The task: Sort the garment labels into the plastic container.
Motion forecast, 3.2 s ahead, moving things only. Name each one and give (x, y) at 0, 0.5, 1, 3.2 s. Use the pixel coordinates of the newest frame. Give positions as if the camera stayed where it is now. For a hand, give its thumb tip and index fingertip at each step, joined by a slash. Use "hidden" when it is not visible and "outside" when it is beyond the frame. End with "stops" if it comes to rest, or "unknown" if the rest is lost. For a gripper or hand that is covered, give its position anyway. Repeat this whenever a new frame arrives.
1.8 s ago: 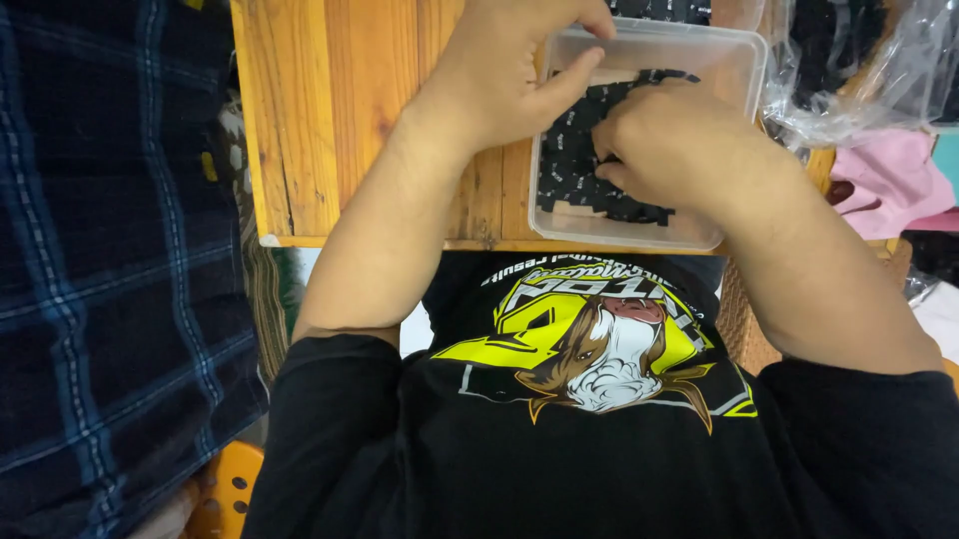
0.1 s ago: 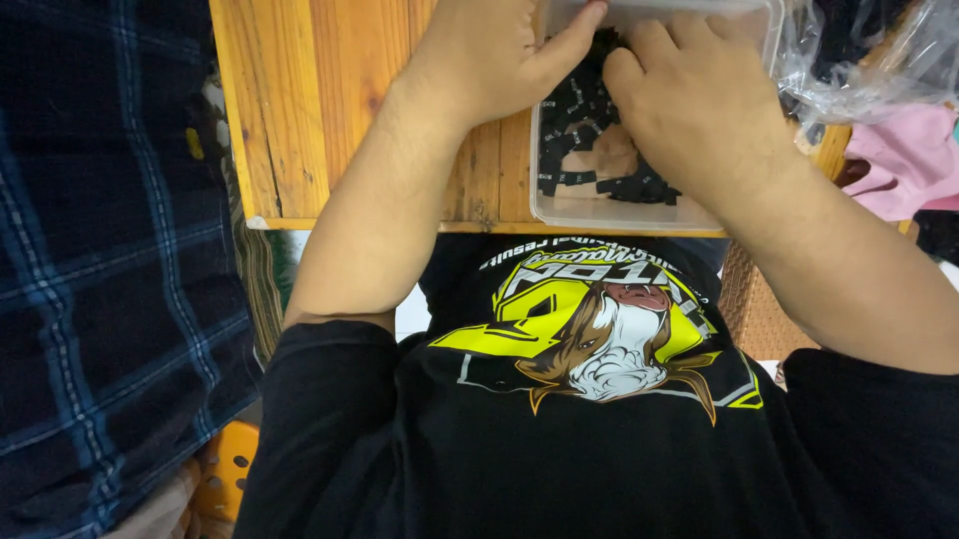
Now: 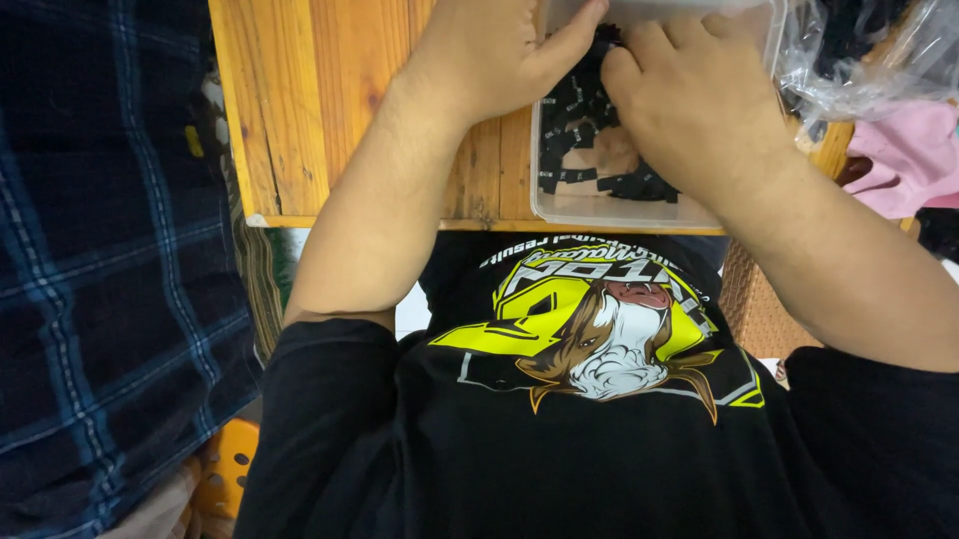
right hand: (644, 78)/(638, 80) (623, 79)/(630, 82) (624, 7)/(639, 4) (577, 178)/(594, 173)

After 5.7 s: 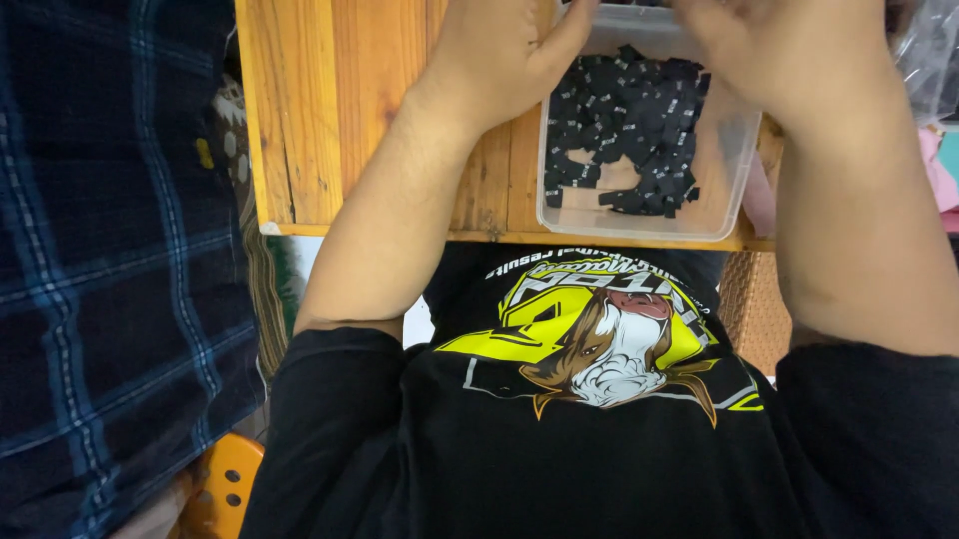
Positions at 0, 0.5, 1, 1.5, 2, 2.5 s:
pile of black garment labels: (623, 123) (623, 123) (623, 123) (608, 128) (593, 143) (601, 140)

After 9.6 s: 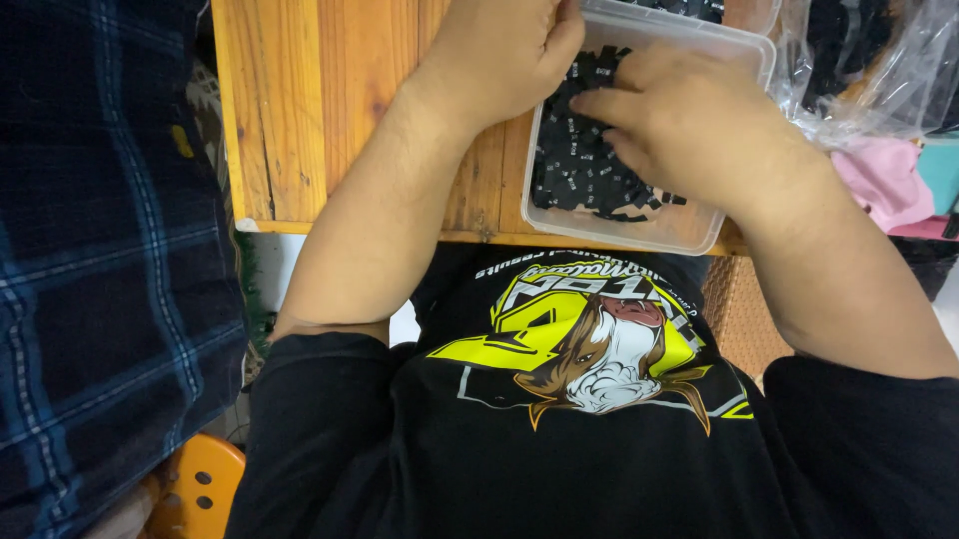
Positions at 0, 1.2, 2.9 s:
right hand: (617, 134)/(579, 102) (667, 146)/(621, 112) (588, 205)/(557, 93)

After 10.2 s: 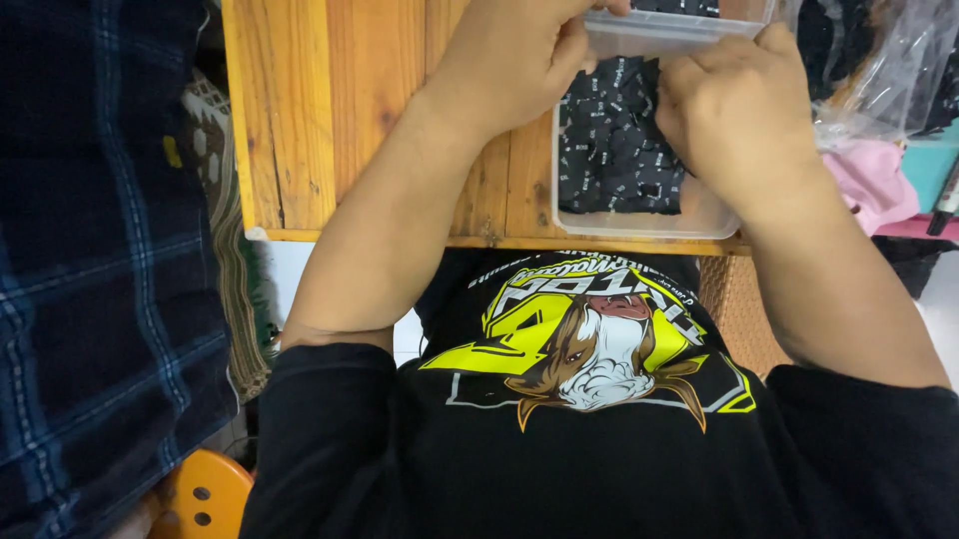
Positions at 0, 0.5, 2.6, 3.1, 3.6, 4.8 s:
left hand: (569, 29)/(621, 14) (568, 23)/(620, 12) (615, 30)/(638, 18) unknown
right hand: (682, 83)/(688, 100) (689, 93)/(687, 92) (753, 12)/(752, 40) (752, 26)/(766, 68) (674, 98)/(673, 70) (684, 128)/(711, 148)

